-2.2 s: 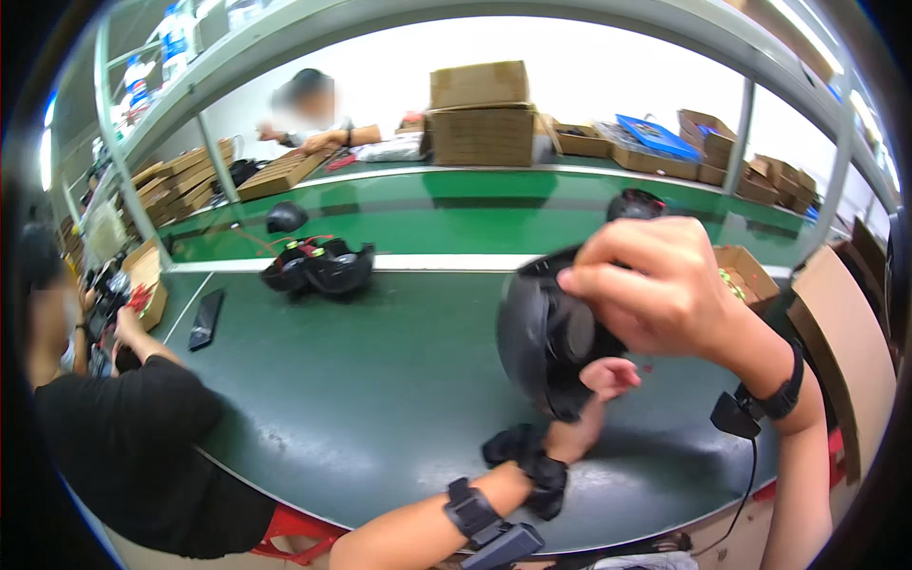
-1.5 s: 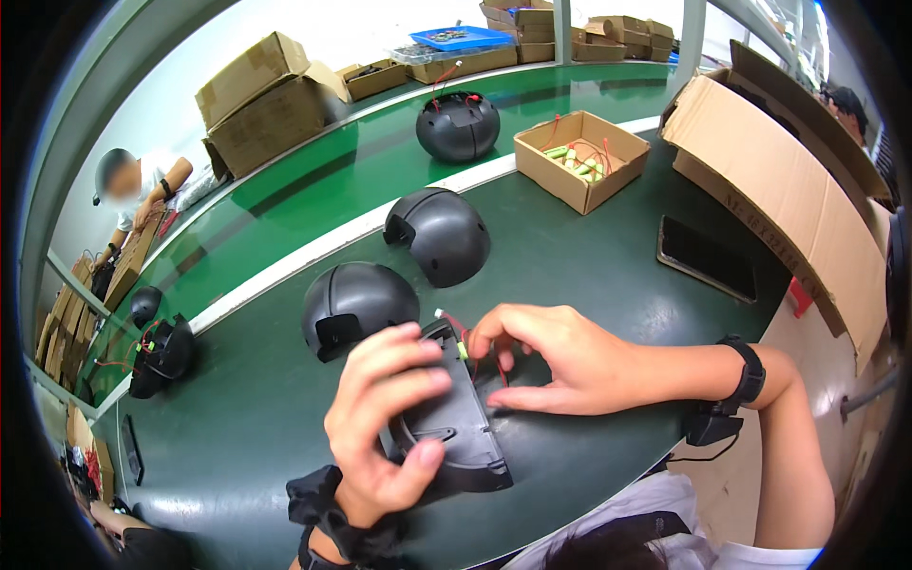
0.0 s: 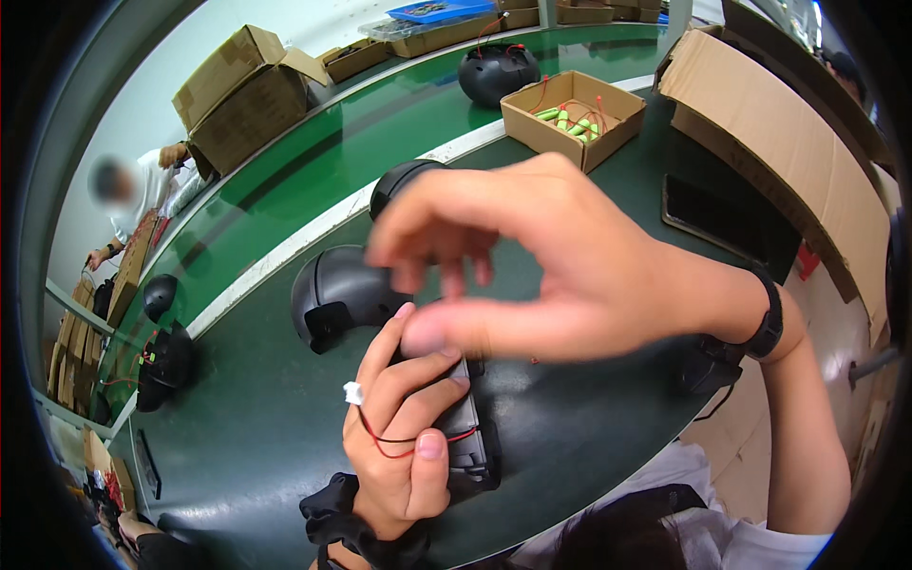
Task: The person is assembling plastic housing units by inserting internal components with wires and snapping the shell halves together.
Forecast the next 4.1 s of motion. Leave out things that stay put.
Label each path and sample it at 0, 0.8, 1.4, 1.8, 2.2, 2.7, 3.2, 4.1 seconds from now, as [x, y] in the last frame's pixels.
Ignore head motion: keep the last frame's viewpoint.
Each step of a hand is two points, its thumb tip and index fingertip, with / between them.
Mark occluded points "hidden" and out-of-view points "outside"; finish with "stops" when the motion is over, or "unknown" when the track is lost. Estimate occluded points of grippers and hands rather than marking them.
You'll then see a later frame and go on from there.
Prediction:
black housing half with speaker and wires: [459, 427] [477, 376] [526, 425] [509, 379] [508, 375] [443, 381] [405, 382] [440, 399]
black dome shell cover: [403, 185] [403, 185] [403, 185] [403, 185] [403, 185] [429, 206] [505, 277] [517, 389]
left hand: [438, 428]/[463, 385] [439, 429]/[464, 371] [483, 460]/[505, 402] [423, 444]/[461, 362] [417, 441]/[467, 370] [383, 409]/[420, 353] [398, 403]/[420, 342] [435, 425]/[466, 367]
right hand: [424, 351]/[420, 272] [515, 413]/[514, 398] [516, 415]/[499, 382] [494, 366]/[434, 322] [487, 368]/[440, 325] [394, 195]/[386, 155] [503, 232]/[469, 211] [488, 306]/[425, 312]

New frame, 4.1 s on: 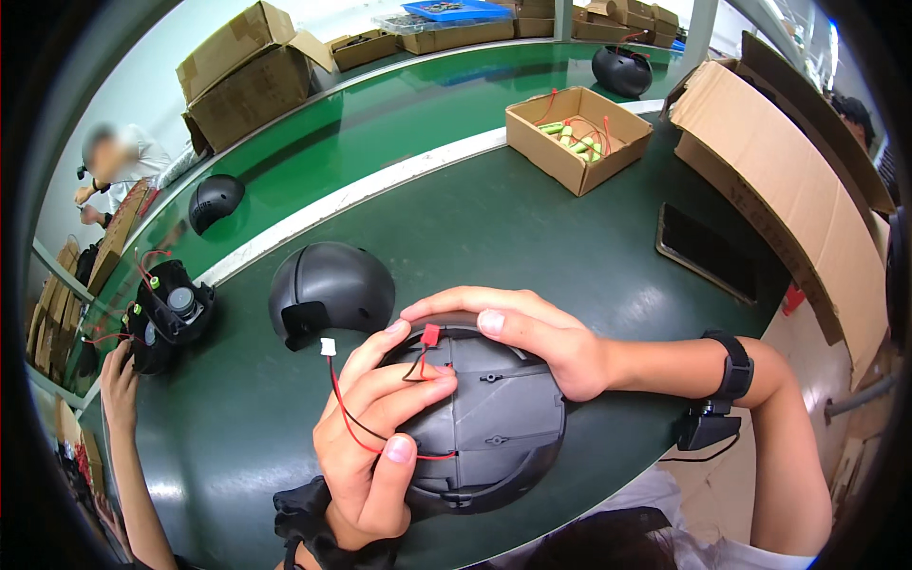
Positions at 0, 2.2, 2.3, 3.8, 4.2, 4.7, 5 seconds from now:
black housing half with speaker and wires: [428, 420] [283, 124] stops
black dome shell cover: [506, 416] [295, 113] stops
black dome shell cover with vents: [215, 201] [277, 159] [286, 157] [364, 212] stops
black housing half with speaker and wires: [180, 304] [180, 304] [180, 304] [180, 304] [180, 304] [249, 269] [253, 263]
black housing half with speaker and wires: [154, 338] [154, 338] [154, 338] [227, 367] [314, 427] [257, 428] [257, 428]
black housing half with speaker and wires: hidden [112, 351] [112, 351] [176, 374] [233, 433] [200, 449] [200, 449]
left hand: [414, 436]/[449, 380] [462, 398]/[443, 425] [467, 396]/[448, 423] [519, 385]/[507, 386] [514, 412]/[490, 407] [507, 404]/[478, 405] [501, 386]/[471, 396]
right hand: [477, 321]/[411, 320] [285, 168]/[279, 124] [295, 170]/[291, 122] [191, 356]/[200, 352] [245, 440]/[255, 407] [243, 254]/[231, 246] [262, 235]/[251, 231]

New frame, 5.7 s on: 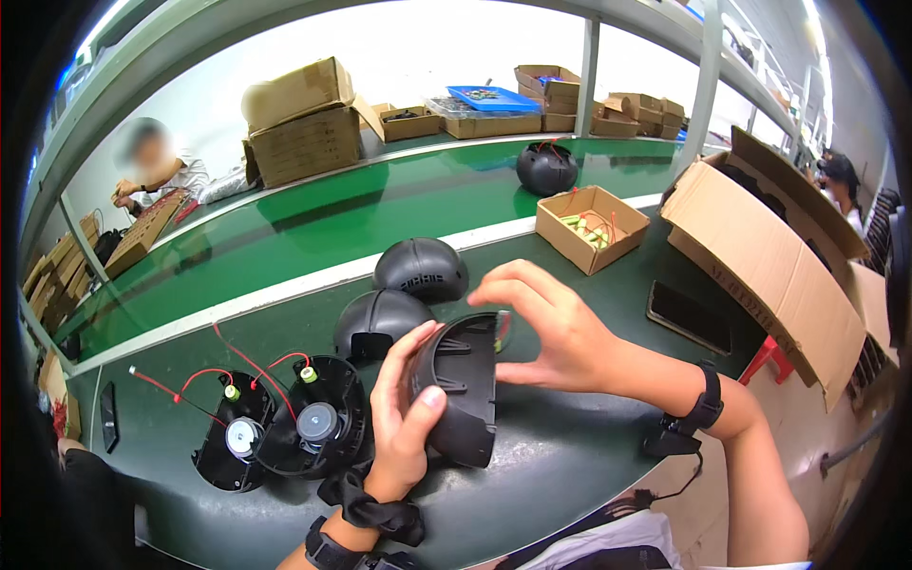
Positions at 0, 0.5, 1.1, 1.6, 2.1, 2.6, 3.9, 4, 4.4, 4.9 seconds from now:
black housing half with speaker and wires: [459, 388] [484, 371] [489, 376] [485, 379] [505, 389] [511, 380] [493, 432] [494, 424] [497, 428] [484, 427]
left hand: [441, 392]/[441, 326] [454, 403]/[466, 383] [479, 441]/[465, 388] [483, 441]/[477, 383] [469, 422]/[482, 405] [461, 411]/[483, 379] [520, 414]/[540, 388] [518, 420]/[539, 393] [509, 429]/[532, 399] [505, 431]/[530, 393]
right hand: [497, 368]/[483, 303] [514, 361]/[513, 322] [509, 390]/[507, 374] [522, 410]/[516, 402] [535, 348]/[520, 306] [531, 380]/[531, 367] [550, 399]/[502, 343] [547, 402]/[500, 347] [547, 387]/[501, 357] [534, 394]/[500, 354]

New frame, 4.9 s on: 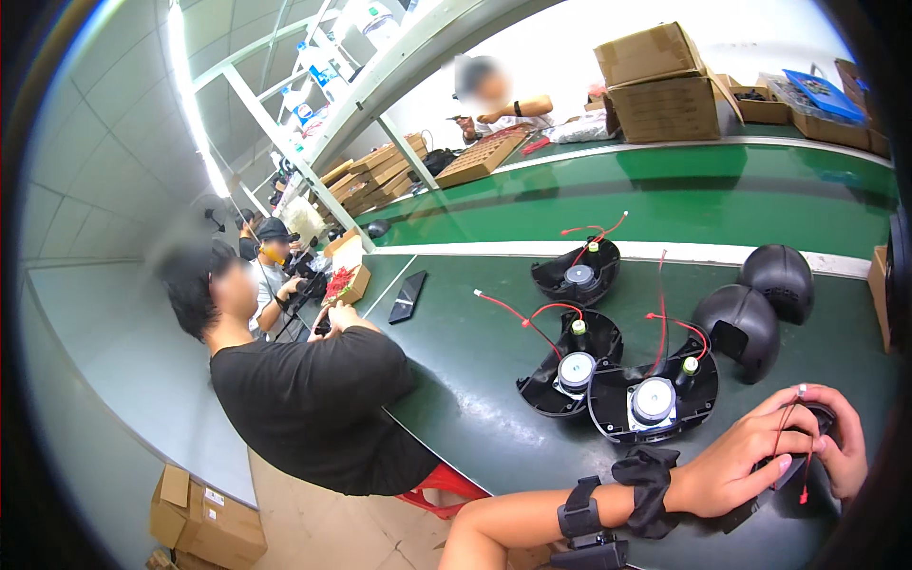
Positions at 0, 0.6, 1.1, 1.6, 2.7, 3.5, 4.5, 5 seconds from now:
black dome shell cover with vents: [777, 281] [777, 281] [777, 281] [779, 278] [784, 451] [784, 465] [809, 460] [808, 442]
black housing half with speaker and wires: [781, 456] [775, 451] [778, 449] [767, 424] [764, 419] [771, 427] [766, 461] [760, 450]
left hand: [778, 469]/[812, 445] [768, 448]/[795, 424] [770, 448]/[798, 426] [770, 423]/[795, 398] [770, 424]/[789, 398] [769, 434]/[792, 407] [780, 443]/[809, 413] [790, 397]/[811, 336]
right hand: [814, 448]/[809, 395] [801, 435]/[791, 381] [802, 433]/[795, 382] [769, 257]/[777, 219] [800, 429]/[804, 356] [801, 437]/[805, 365] [847, 404]/[809, 365] [841, 408]/[820, 355]

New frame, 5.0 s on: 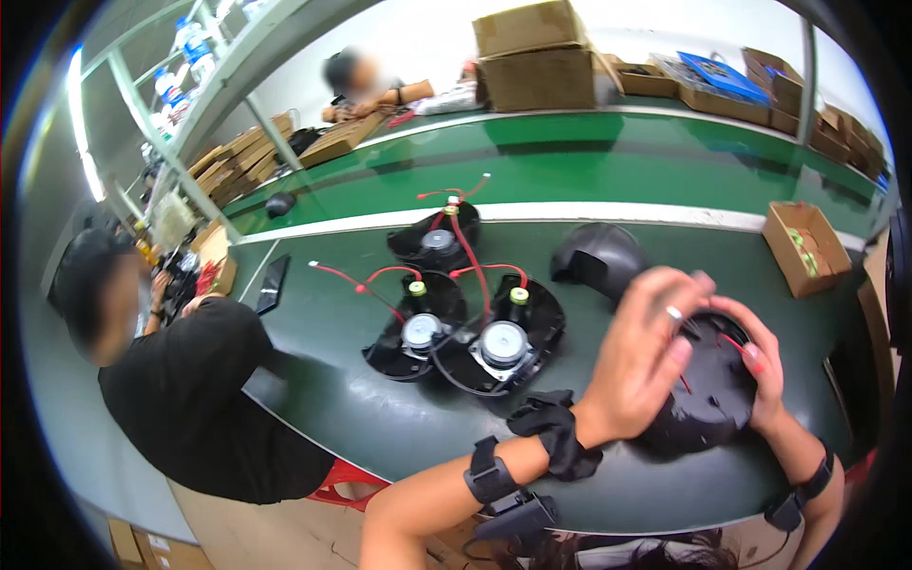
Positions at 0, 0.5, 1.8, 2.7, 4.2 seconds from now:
black dome shell cover with vents: [717, 385] [667, 389] [658, 417] [618, 413] [614, 473]
black housing half with speaker and wires: [663, 399] [594, 381] [581, 390] [552, 377] [543, 434]
left hand: [686, 344]/[699, 282] [633, 335]/[650, 299] [641, 380]/[674, 307] [621, 322]/[650, 298] [655, 369]/[660, 318]
right hand: [750, 349]/[712, 301] [734, 349]/[718, 309] [694, 459]/[724, 307] [751, 315]/[705, 307] [736, 355]/[717, 320]

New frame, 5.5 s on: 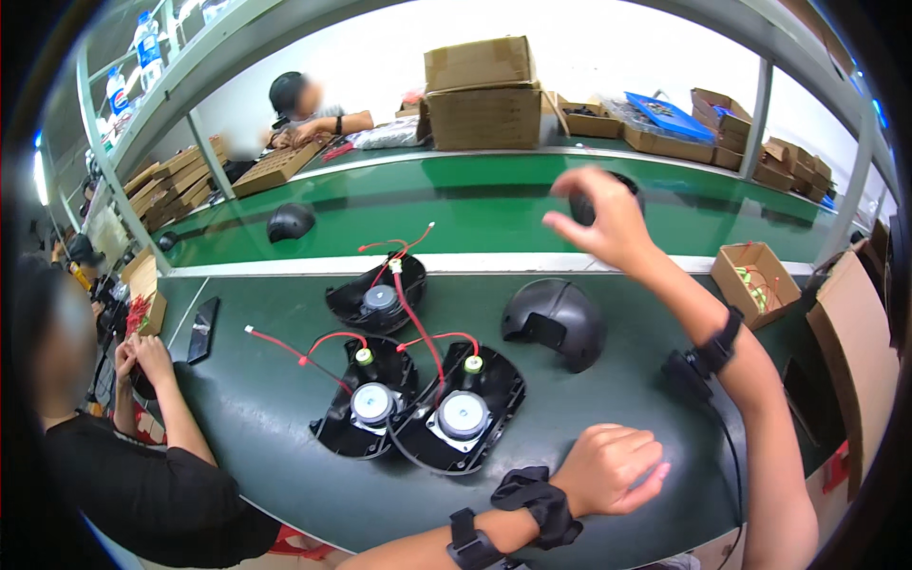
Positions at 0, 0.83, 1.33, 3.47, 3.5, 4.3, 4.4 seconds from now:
black housing half with speaker and wires: [460, 410] [677, 419] [683, 423] [679, 438] [680, 440] stops
left hand: [660, 466]/[639, 466] [671, 508]/[675, 458] [664, 492]/[682, 431] [670, 445]/[672, 428] [671, 444]/[674, 428] stops
right hand: [550, 221]/[566, 191] [674, 366]/[669, 344] [710, 549]/[709, 530] [714, 438]/[720, 425] [712, 440]/[719, 427] [687, 433]/[682, 392] [683, 436]/[676, 393]

